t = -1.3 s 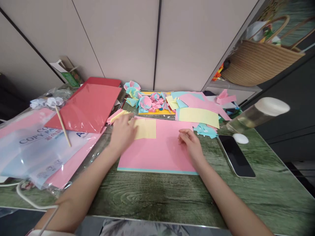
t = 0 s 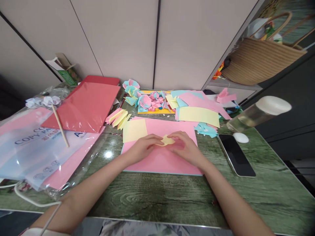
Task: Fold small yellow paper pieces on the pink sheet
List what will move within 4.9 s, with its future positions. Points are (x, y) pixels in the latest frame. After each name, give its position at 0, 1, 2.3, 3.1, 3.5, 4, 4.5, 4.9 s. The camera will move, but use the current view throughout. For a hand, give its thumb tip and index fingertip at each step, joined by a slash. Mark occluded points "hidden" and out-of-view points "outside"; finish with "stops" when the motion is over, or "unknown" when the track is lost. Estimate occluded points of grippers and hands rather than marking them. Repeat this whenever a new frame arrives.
folded yellow paper strip: (167, 140) (165, 145) (164, 146) stops
left hand: (157, 145)/(165, 146) (159, 150)/(160, 150) (169, 178)/(168, 153) (169, 173)/(168, 153) (169, 174)/(169, 153) stops
right hand: (172, 146)/(170, 138) (174, 151)/(175, 150) (174, 143)/(175, 146) stops

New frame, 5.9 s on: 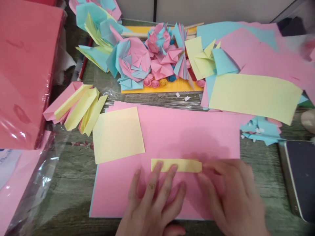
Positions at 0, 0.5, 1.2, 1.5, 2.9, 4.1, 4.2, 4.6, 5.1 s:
folded yellow paper strip: (176, 165) (176, 165) (175, 165) (176, 165) (171, 169) (176, 171) (176, 171) (175, 167) (175, 168)
left hand: (188, 229)/(186, 184) (182, 214)/(185, 182) (182, 211)/(185, 184) (183, 214)/(190, 186) (163, 199)/(170, 176) (176, 215)/(180, 194) (176, 213)/(179, 192) (181, 215)/(181, 186) (183, 220)/(181, 189)
right hand: (203, 180)/(203, 175) (177, 226)/(176, 230) (177, 227)/(176, 230) outside/(174, 223) (186, 229)/(191, 230) (228, 178)/(226, 178) unknown

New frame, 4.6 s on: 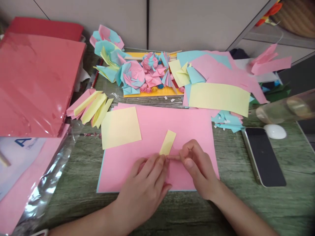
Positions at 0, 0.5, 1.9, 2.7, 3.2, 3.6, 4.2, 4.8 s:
folded yellow paper strip: (165, 149) (165, 150) (163, 151) (166, 158) (166, 158) (165, 157) (163, 156) (162, 153)
left hand: (170, 182)/(170, 162) (171, 185)/(170, 164) (181, 208)/(169, 168) (184, 216)/(171, 178) (183, 212)/(171, 178) (182, 209)/(171, 177) (164, 178)/(161, 165) (158, 164)/(160, 157)
right hand: (183, 159)/(183, 161) (188, 148)/(188, 147) (200, 148)/(200, 148) (181, 158)/(182, 154) (179, 164)/(180, 158) (178, 154)/(181, 148) (195, 141)/(194, 136) (180, 162)/(176, 152)

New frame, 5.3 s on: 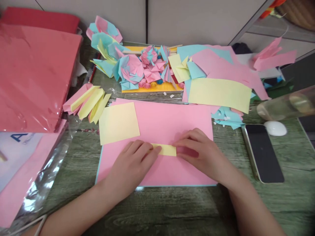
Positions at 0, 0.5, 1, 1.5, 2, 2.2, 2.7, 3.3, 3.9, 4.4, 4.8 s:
left hand: (151, 158)/(159, 149) (160, 166)/(166, 155) (165, 173)/(171, 154) (166, 171)/(170, 152) stops
right hand: (181, 152)/(172, 147) (180, 151)/(173, 149) (176, 148)/(174, 146) (177, 146)/(175, 143) (176, 147)/(174, 142) (175, 147)/(174, 142) (175, 147)/(174, 142) (175, 146)/(174, 142) (177, 145)/(174, 141) (177, 144)/(174, 141) (175, 146)/(173, 141)

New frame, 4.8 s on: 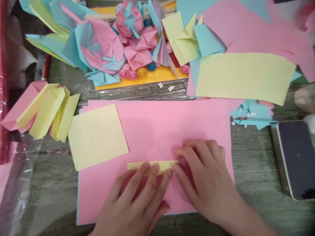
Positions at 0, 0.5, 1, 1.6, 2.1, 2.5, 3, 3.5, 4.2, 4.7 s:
folded yellow paper strip: (153, 167) (153, 167) (154, 167) (153, 167) (153, 167) (156, 168) (158, 174) (164, 175) (175, 178) (174, 181)
left hand: (169, 201)/(170, 174) (169, 201)/(169, 174) (167, 204)/(168, 177) (168, 203)/(168, 177) (165, 200)/(168, 176) (159, 194)/(165, 175) (148, 190)/(159, 173) (151, 195)/(163, 183) (157, 200)/(163, 188) (156, 190)/(158, 186)
right hand: (178, 165)/(175, 156) (180, 165)/(178, 157) (183, 160)/(180, 159) (182, 162)/(181, 160) (186, 158)/(183, 158) (187, 166)/(176, 161) (177, 172)/(177, 169) (184, 162)/(178, 159) (194, 158)/(183, 158) (186, 177)/(175, 176)

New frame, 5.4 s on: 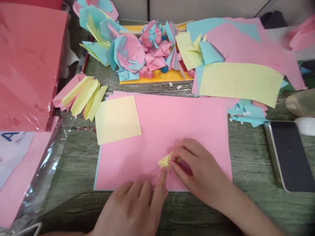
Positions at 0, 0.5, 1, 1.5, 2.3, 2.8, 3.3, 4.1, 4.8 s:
left hand: (153, 195)/(167, 175) (163, 202)/(160, 168) unknown
right hand: (174, 161)/(173, 165) (171, 164)/(174, 166) (172, 161)/(174, 165) (170, 164)/(172, 166) (169, 163)/(170, 164) (170, 162)/(171, 164) (170, 162)/(171, 164) (170, 162)/(171, 166) (167, 163)/(172, 164)

